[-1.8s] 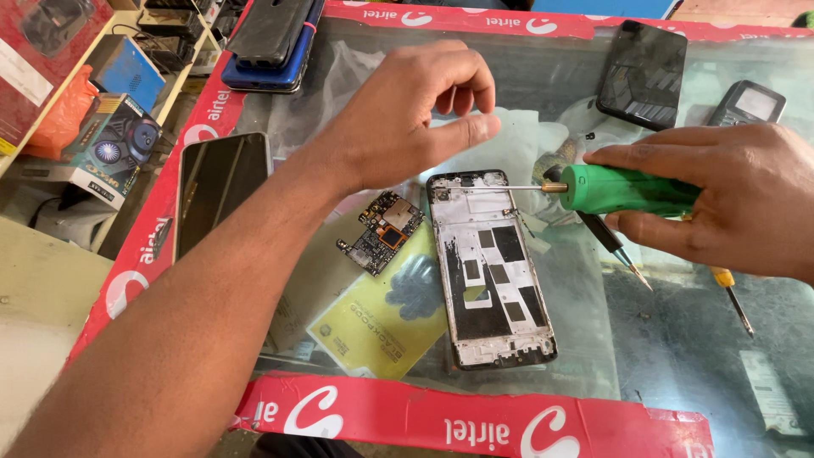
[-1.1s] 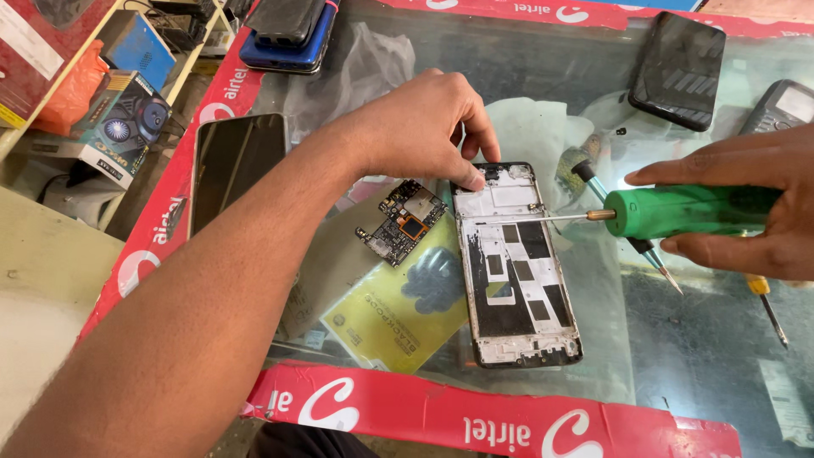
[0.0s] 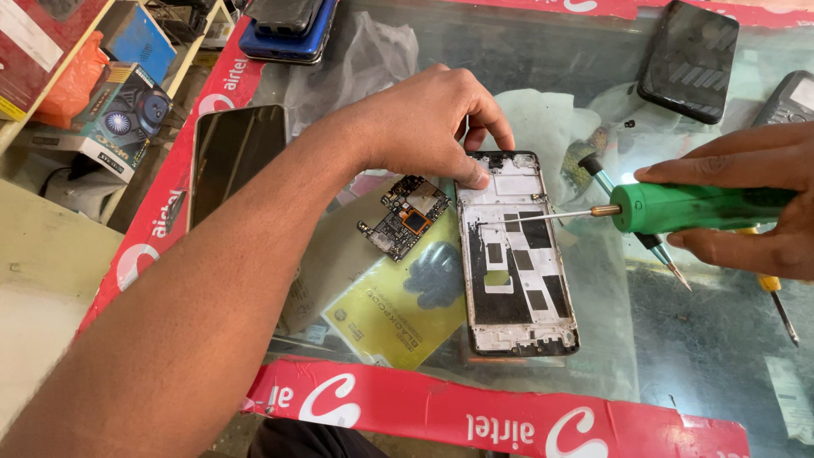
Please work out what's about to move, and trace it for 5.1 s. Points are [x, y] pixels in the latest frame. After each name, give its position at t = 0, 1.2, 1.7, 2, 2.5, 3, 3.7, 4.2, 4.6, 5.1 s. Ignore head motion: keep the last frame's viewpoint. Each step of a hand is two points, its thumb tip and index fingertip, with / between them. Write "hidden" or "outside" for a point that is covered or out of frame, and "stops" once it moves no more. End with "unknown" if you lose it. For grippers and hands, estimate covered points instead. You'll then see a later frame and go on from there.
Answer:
right hand: [687, 240]/[642, 173] [681, 243]/[640, 176] [679, 245]/[640, 181] [674, 246]/[638, 180] [677, 252]/[638, 183] [670, 246]/[638, 192] [678, 239]/[643, 171] [676, 249]/[640, 178] stops

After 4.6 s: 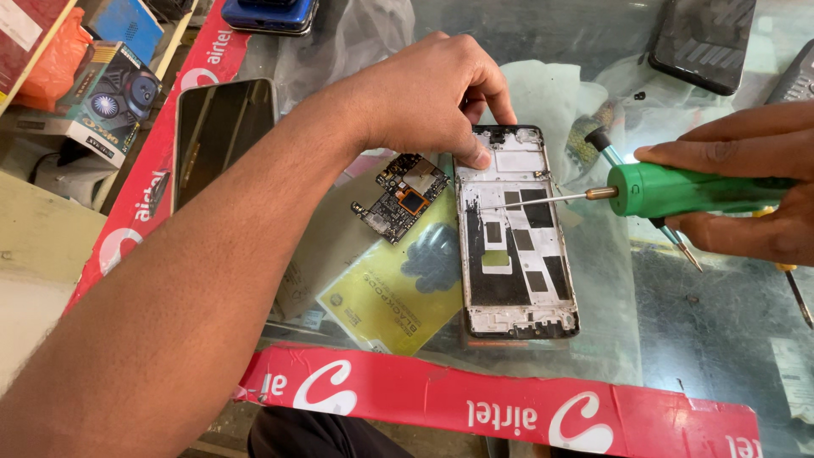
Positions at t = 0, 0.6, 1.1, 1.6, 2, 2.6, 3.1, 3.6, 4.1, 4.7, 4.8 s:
green electric glue remover tool: [670, 190] [674, 187] [682, 189] [680, 190] [689, 206] [691, 201] [699, 201] [716, 189] stops
right hand: [683, 233]/[647, 158] [681, 227]/[649, 151] [699, 222]/[658, 154] [702, 223]/[661, 156] [713, 228]/[664, 163] [720, 227]/[675, 166] [699, 213]/[662, 170] [739, 213]/[698, 154] [738, 213]/[698, 155] [729, 208]/[689, 145] [726, 212]/[682, 151]

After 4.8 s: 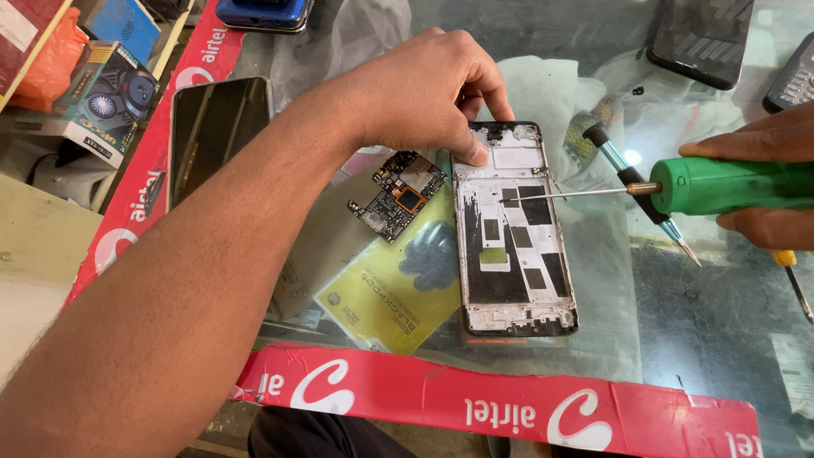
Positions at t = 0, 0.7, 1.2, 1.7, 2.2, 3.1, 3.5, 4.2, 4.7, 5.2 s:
green electric glue remover tool: [710, 186] [687, 197] [672, 193] [673, 193] [682, 215] [680, 230] [676, 191] stops
right hand: [726, 208]/[681, 146] [699, 220]/[660, 160] [698, 230]/[657, 167] [684, 222]/[648, 156] [700, 237]/[656, 175] [697, 241]/[652, 175] [701, 227]/[659, 163] [683, 216]/[647, 146] [693, 219]/[659, 154] [696, 226]/[659, 175]

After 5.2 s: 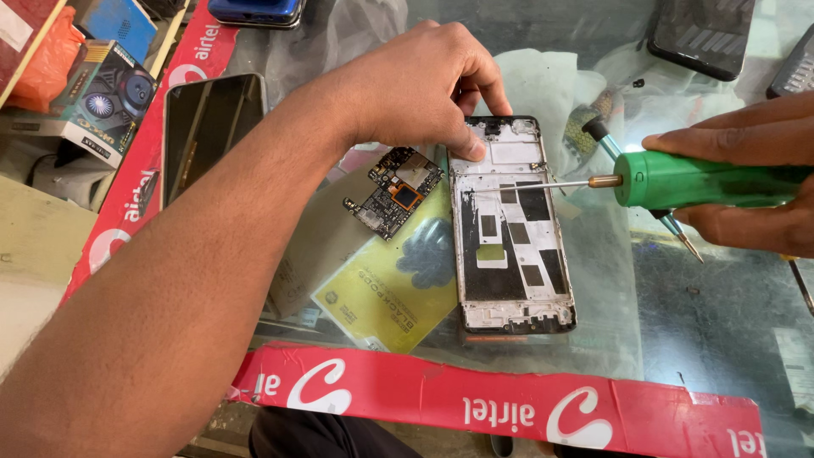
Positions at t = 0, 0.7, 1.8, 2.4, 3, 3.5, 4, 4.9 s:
right hand: [698, 220]/[661, 169] [681, 222]/[647, 192] [688, 217]/[652, 155] [699, 218]/[650, 181] [687, 231]/[644, 161] [689, 228]/[650, 166] [707, 206]/[671, 159] [688, 213]/[657, 141]

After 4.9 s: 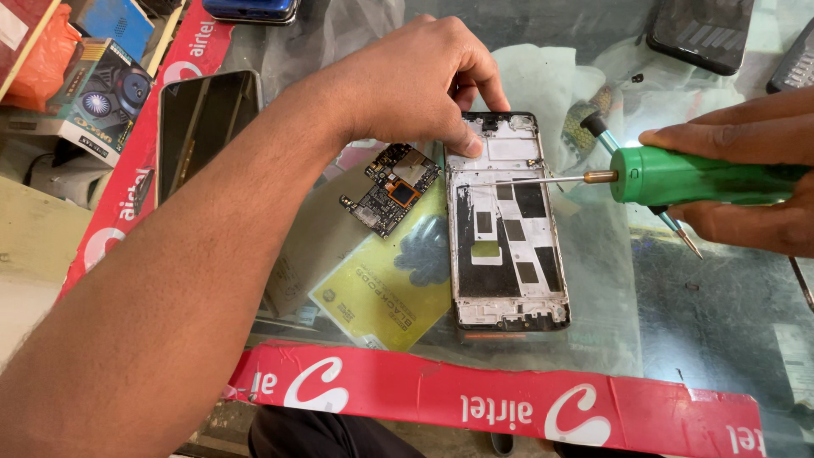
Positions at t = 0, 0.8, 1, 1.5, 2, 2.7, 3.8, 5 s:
green electric glue remover tool: [673, 177] [673, 176] [672, 177] [672, 178] [672, 178] [673, 175] [692, 176] [692, 192]
right hand: [687, 209]/[656, 136] [685, 215]/[654, 141] [682, 218]/[648, 138] [678, 214]/[644, 140] [680, 213]/[644, 139] [675, 222]/[642, 140] [706, 211]/[667, 175] [714, 214]/[669, 151]

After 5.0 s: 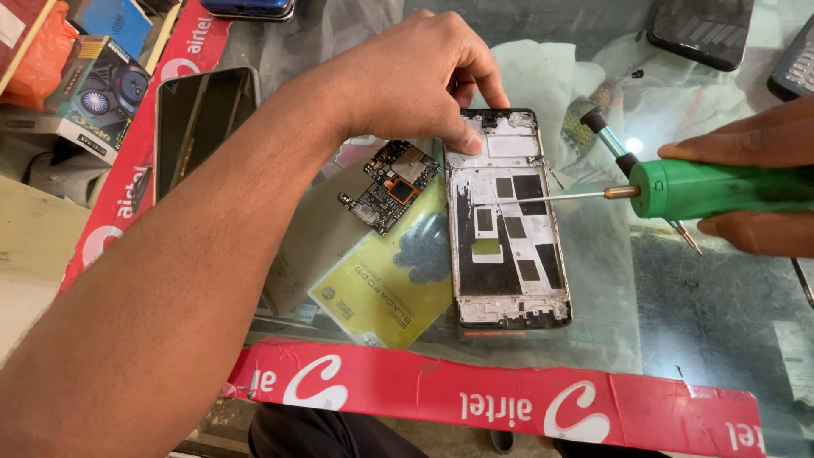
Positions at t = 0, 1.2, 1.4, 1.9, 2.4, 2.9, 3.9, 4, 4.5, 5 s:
right hand: [713, 211]/[669, 148] [697, 216]/[650, 181] [716, 214]/[675, 151] [726, 208]/[685, 148] [725, 202]/[684, 142] [728, 207]/[686, 150] [721, 205]/[678, 152] [720, 208]/[685, 163] [712, 213]/[672, 164] [706, 170]/[685, 175]

